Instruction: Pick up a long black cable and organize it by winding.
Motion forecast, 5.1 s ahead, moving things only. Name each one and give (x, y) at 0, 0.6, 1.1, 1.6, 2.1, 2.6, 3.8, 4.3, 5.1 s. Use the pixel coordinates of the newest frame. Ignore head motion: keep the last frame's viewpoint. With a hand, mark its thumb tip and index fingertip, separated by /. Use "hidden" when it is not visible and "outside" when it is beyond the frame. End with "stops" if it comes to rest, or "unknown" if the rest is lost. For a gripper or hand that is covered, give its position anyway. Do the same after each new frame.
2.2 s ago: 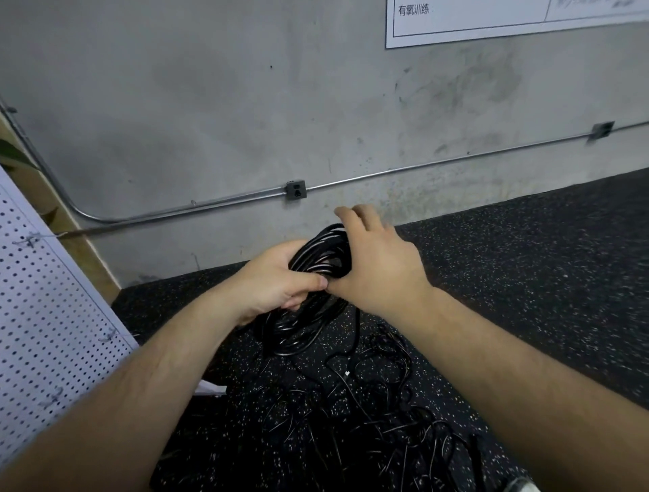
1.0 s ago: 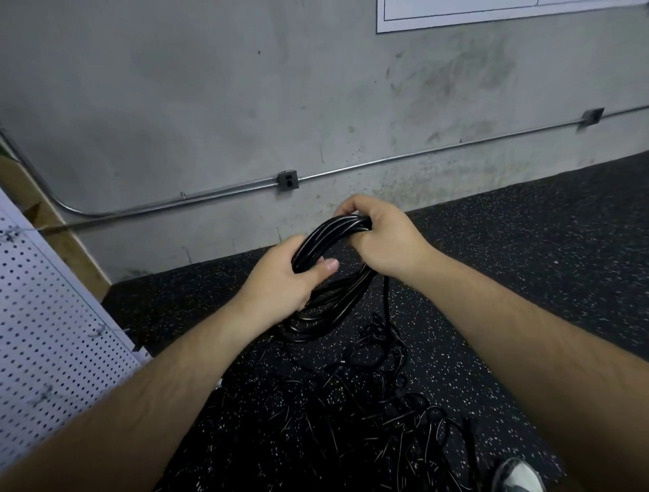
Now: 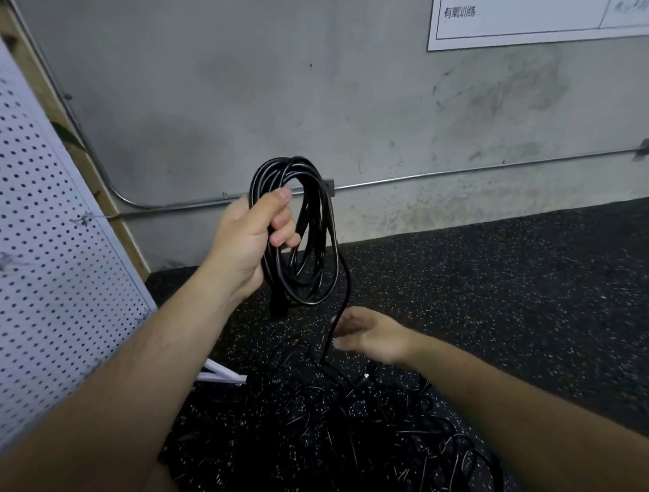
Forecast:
coiled black power cable: (294, 231) (273, 227) (343, 256) (319, 239) (323, 243) (302, 233) (318, 254) (340, 327) (370, 283)
left hand: (290, 193)/(281, 209) (272, 194)/(264, 203) (352, 231)/(350, 230) (324, 196)/(316, 211) (319, 190)/(318, 206) (291, 182)/(289, 198) (326, 202)/(320, 210) (363, 329)/(363, 317) (337, 271)/(341, 259)
right hand: (335, 344)/(332, 330) (338, 309)/(341, 307) (345, 256)/(364, 243) (391, 251)/(383, 264) (363, 254)/(365, 272) (369, 301)/(368, 279) (331, 270)/(324, 305) (365, 310)/(347, 268) (396, 269)/(402, 264)

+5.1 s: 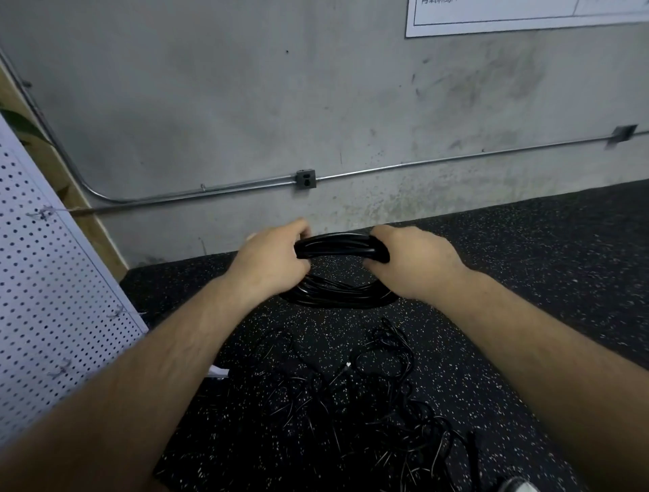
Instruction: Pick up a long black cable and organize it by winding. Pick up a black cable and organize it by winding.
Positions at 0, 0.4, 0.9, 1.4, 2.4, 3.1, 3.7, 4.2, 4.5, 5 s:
coiled black power cable: (341, 270) (332, 270) (332, 291) (327, 256) (281, 251) (231, 312) (216, 371) (204, 381) (239, 384) (267, 378)
tangled pile of black cables: (380, 421) (380, 421) (380, 421) (380, 421) (380, 421) (380, 421) (380, 421) (343, 388) (372, 387) (384, 395)
left hand: (307, 259)/(311, 247) (305, 261)/(305, 265) (317, 257)/(321, 245) (316, 221)/(321, 236) (265, 218)/(269, 226) (237, 303)/(238, 300) (227, 362)/(219, 359) (216, 377)/(210, 373) (249, 376)/(241, 372) (279, 370)/(261, 370)
right hand: (365, 255)/(372, 250) (359, 247)/(362, 241) (335, 266)/(325, 245) (337, 233)/(341, 228) (278, 222)/(275, 247) (237, 281)/(232, 302) (238, 369)/(239, 364) (263, 424)/(258, 393) (317, 411)/(327, 378) (334, 409)/(346, 378)

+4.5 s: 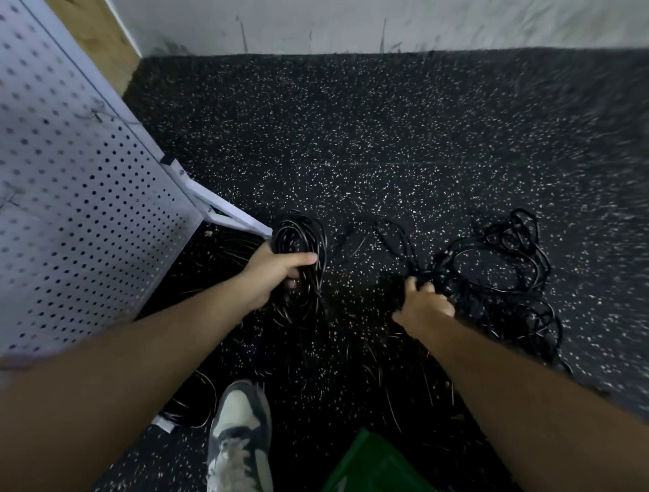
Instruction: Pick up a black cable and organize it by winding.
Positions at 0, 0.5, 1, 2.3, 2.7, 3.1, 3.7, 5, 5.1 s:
coiled black power cable: (299, 264) (332, 255) (331, 255) hidden hidden hidden hidden hidden hidden
tangled pile of black cables: (487, 309) (501, 325) (518, 336) hidden hidden hidden hidden hidden hidden
left hand: (316, 259)/(303, 248) (353, 252)/(324, 241) (344, 247)/(306, 215) unknown
right hand: (394, 313)/(414, 275) (420, 319)/(444, 284) (417, 315)/(437, 287) unknown

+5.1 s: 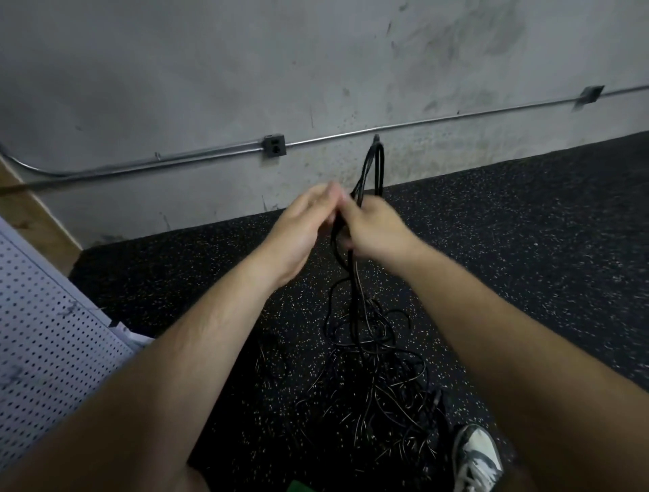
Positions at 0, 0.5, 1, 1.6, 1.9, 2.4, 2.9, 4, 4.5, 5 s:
long black power cable: (357, 223) (359, 236) (372, 232) (363, 221) (350, 221) (353, 216) (359, 221) (273, 172) (223, 194) (270, 213)
left hand: (340, 185)/(347, 192) (355, 192)/(364, 216) (395, 268)/(395, 279) (385, 238)/(391, 246) (348, 196)/(359, 213) (373, 251)/(373, 265) (353, 240)/(353, 253) (187, 182)/(207, 181) (247, 185)/(261, 186) (277, 214)/(293, 219)
right hand: (335, 190)/(330, 224) (330, 277)/(325, 257) (369, 131)/(365, 155) (350, 170)/(343, 195) (326, 259)/(311, 243) (361, 132)/(354, 150) (374, 193)/(362, 207) (339, 256)/(347, 263) (283, 256)/(275, 258) (274, 240)/(291, 236)

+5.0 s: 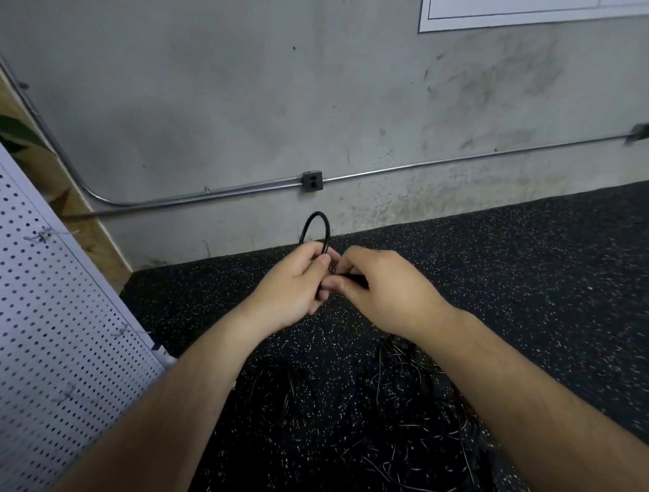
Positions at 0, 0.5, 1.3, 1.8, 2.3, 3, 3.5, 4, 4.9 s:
long black power cable: (319, 254) (302, 208) (326, 249) (348, 268) (367, 257) (373, 259) (314, 229) (295, 233) (271, 245)
left hand: (325, 254)/(340, 260) (211, 193)/(252, 211) (317, 269)/(332, 264) (340, 253)/(347, 283) (362, 278)/(368, 284) (368, 269)/(374, 285) (291, 227)/(310, 237) (282, 236)/(300, 253) (263, 230)/(272, 246)
right hand: (323, 281)/(339, 278) (408, 248)/(405, 268) (380, 244)/(364, 221) (372, 220)/(356, 235) (346, 241)/(360, 246) (359, 227)/(363, 244) (355, 287)/(350, 290) (348, 288)/(339, 294) (365, 333)/(366, 340)

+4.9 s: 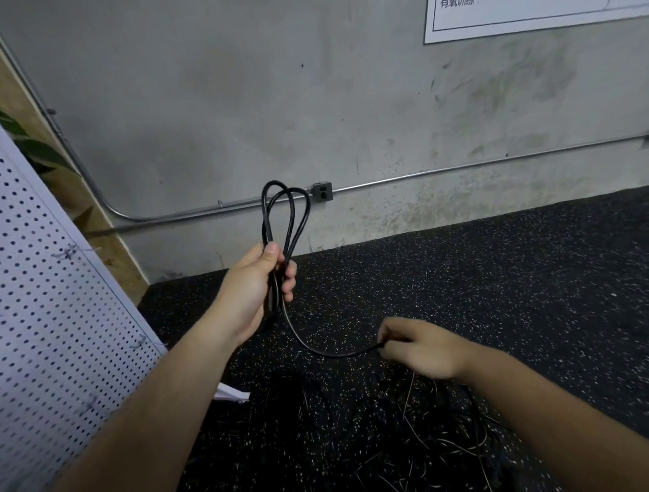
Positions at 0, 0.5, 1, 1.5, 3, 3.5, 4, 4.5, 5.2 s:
long black power cable: (283, 259) (312, 269) (364, 296) (375, 297) (351, 284) (340, 271) (303, 256) (215, 245) (351, 284)
left hand: (275, 245)/(284, 260) (301, 260)/(309, 278) (347, 279)/(347, 307) (364, 284)/(369, 309) (329, 275)/(345, 278) (348, 266)/(359, 266) (316, 242)/(328, 267) (222, 227)/(241, 247) (342, 265)/(349, 290)
right hand: (377, 345)/(378, 352) (348, 343)/(366, 348) (375, 277)/(406, 273) (380, 278)/(416, 272) (375, 288)/(374, 284) (354, 296)/(346, 252) (348, 317)/(346, 283) (361, 358)/(363, 359) (354, 295)/(365, 293)

